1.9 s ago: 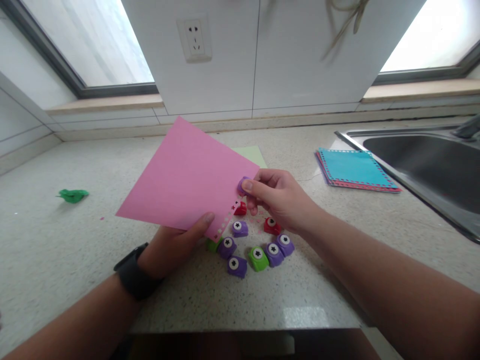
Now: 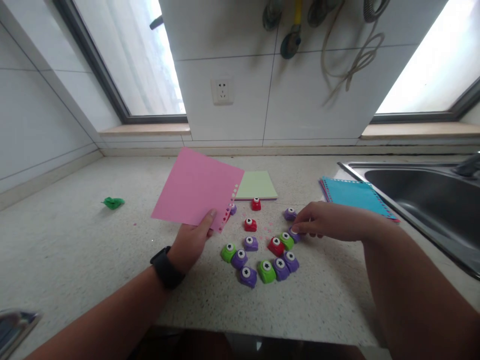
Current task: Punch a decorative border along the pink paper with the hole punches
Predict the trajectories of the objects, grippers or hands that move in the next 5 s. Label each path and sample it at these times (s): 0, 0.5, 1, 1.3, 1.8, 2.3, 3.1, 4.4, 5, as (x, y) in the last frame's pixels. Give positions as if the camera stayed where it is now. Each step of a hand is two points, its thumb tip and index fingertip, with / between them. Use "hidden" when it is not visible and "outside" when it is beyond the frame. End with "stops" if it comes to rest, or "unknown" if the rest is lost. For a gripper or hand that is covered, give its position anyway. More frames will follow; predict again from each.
pink paper sheet: (199, 190) (196, 189) (194, 188) (187, 188) (181, 187) (189, 187) (206, 200) (197, 219) (200, 219)
purple hole punch: (295, 235) (292, 241) (287, 246) stops
purple hole punch: (233, 209) (233, 209) (233, 209) (233, 209) (229, 209) (238, 206) (288, 186) (289, 195) (285, 198)
red hole punch: (276, 246) (276, 246) (263, 243) stops
green hole punch: (286, 240) (286, 240) (274, 241) stops
purple hole punch: (281, 268) (281, 268) (267, 261) stops
purple hole punch: (290, 261) (290, 261) (279, 254) stops
left hand: (214, 212)/(211, 225) (213, 210)/(209, 224) (212, 209)/(207, 221) (207, 204)/(202, 214) (201, 202)/(201, 216) (206, 202)/(204, 222) (221, 221)/(215, 239) (221, 223)/(220, 225) (221, 224)/(219, 229)
right hand: (292, 230)/(303, 239) (293, 256)/(283, 232) (277, 268)/(267, 240) (268, 225)/(268, 215) (235, 211)/(228, 207) (243, 210)/(241, 205) (281, 195)/(290, 181) (278, 215)/(281, 192) (274, 213)/(273, 194)

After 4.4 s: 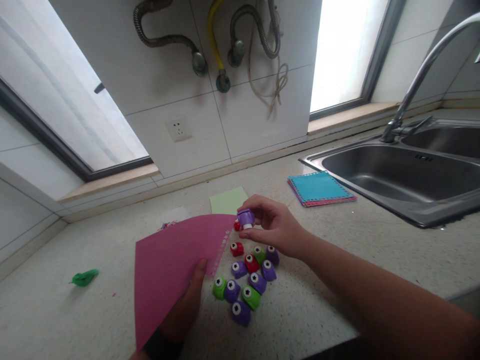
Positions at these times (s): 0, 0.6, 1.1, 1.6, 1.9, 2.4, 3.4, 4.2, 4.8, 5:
pink paper sheet: (176, 265) (180, 263) (186, 250) (186, 244) stops
purple hole punch: (245, 217) (244, 219) (240, 225) (236, 224) stops
left hand: (202, 260)/(204, 261) (203, 261)/(205, 265) (205, 266)/(204, 262) (209, 266)/(206, 257) (209, 267)/(208, 257) (212, 266)/(210, 254) (212, 266)/(213, 256) (213, 266)/(209, 250) stops
right hand: (240, 239)/(239, 215) (238, 238)/(236, 218) (237, 233)/(235, 229) (236, 224)/(237, 231) (235, 223)/(237, 233) (232, 223)/(240, 234) stops

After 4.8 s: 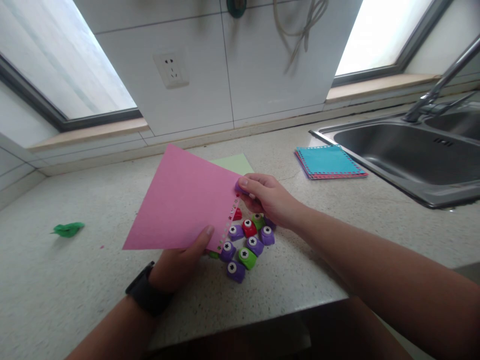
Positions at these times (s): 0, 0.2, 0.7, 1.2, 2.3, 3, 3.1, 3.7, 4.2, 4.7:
purple hole punch: (240, 187) (239, 187) (237, 188) (238, 189) (237, 190) (237, 190) (237, 190) (236, 190) (235, 189) (259, 167)
left hand: (210, 227)/(207, 213) (210, 227)/(208, 213) (210, 227)/(207, 212) (210, 227)/(207, 213) (210, 226)/(208, 215) (210, 227)/(209, 215) (211, 226)/(209, 216) (211, 228)/(208, 216) (209, 228)/(206, 215) (207, 221)/(197, 244)
right hand: (236, 180)/(242, 194) (235, 181)/(240, 195) (234, 183)/(240, 197) (233, 183)/(242, 198) (233, 183)/(240, 198) (233, 183)/(239, 198) (233, 183)/(239, 198) (233, 184)/(238, 198) (231, 184)/(239, 199) (261, 152)/(255, 171)

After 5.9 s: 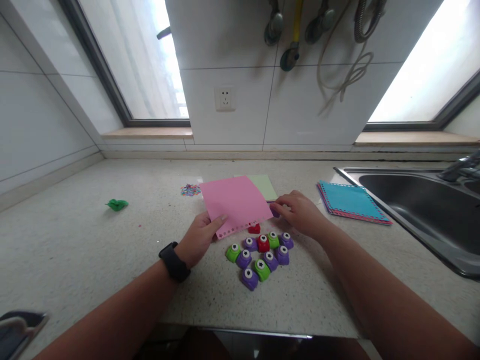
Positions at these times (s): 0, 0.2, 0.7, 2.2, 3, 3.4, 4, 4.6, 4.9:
pink paper sheet: (235, 204) (232, 204) (233, 202) (214, 185) (210, 193) (211, 196) (212, 199) (216, 199) (219, 197)
red hole punch: hidden hidden hidden (258, 207) (278, 186) (279, 194) (274, 197) stops
left hand: (229, 216)/(230, 221) (229, 215)/(227, 225) (228, 216)/(229, 219) (216, 204)/(215, 196) (219, 207)/(221, 205) (221, 207)/(222, 204) (223, 210)/(223, 203) (227, 214)/(224, 209) (229, 214)/(226, 210)
right hand: (272, 205)/(274, 212) (271, 204)/(272, 209) (271, 201)/(272, 207) (257, 211)/(254, 203) (278, 188)/(278, 184) (268, 206)/(272, 187) (265, 210)/(266, 190) (264, 207)/(260, 201) (265, 208)/(263, 199)

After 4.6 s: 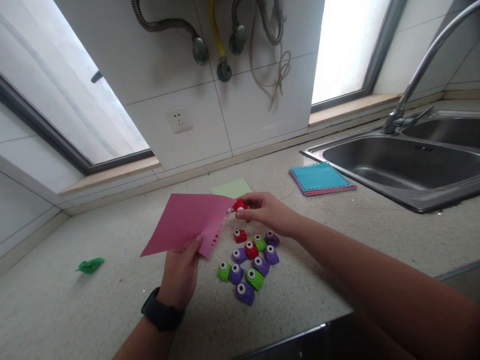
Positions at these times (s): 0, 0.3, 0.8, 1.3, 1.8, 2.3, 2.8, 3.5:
pink paper sheet: (189, 223) (191, 221) (192, 217) stops
right hand: (234, 216)/(231, 210) (236, 216)/(234, 208) (238, 204)/(236, 210) (235, 209)/(236, 216) stops

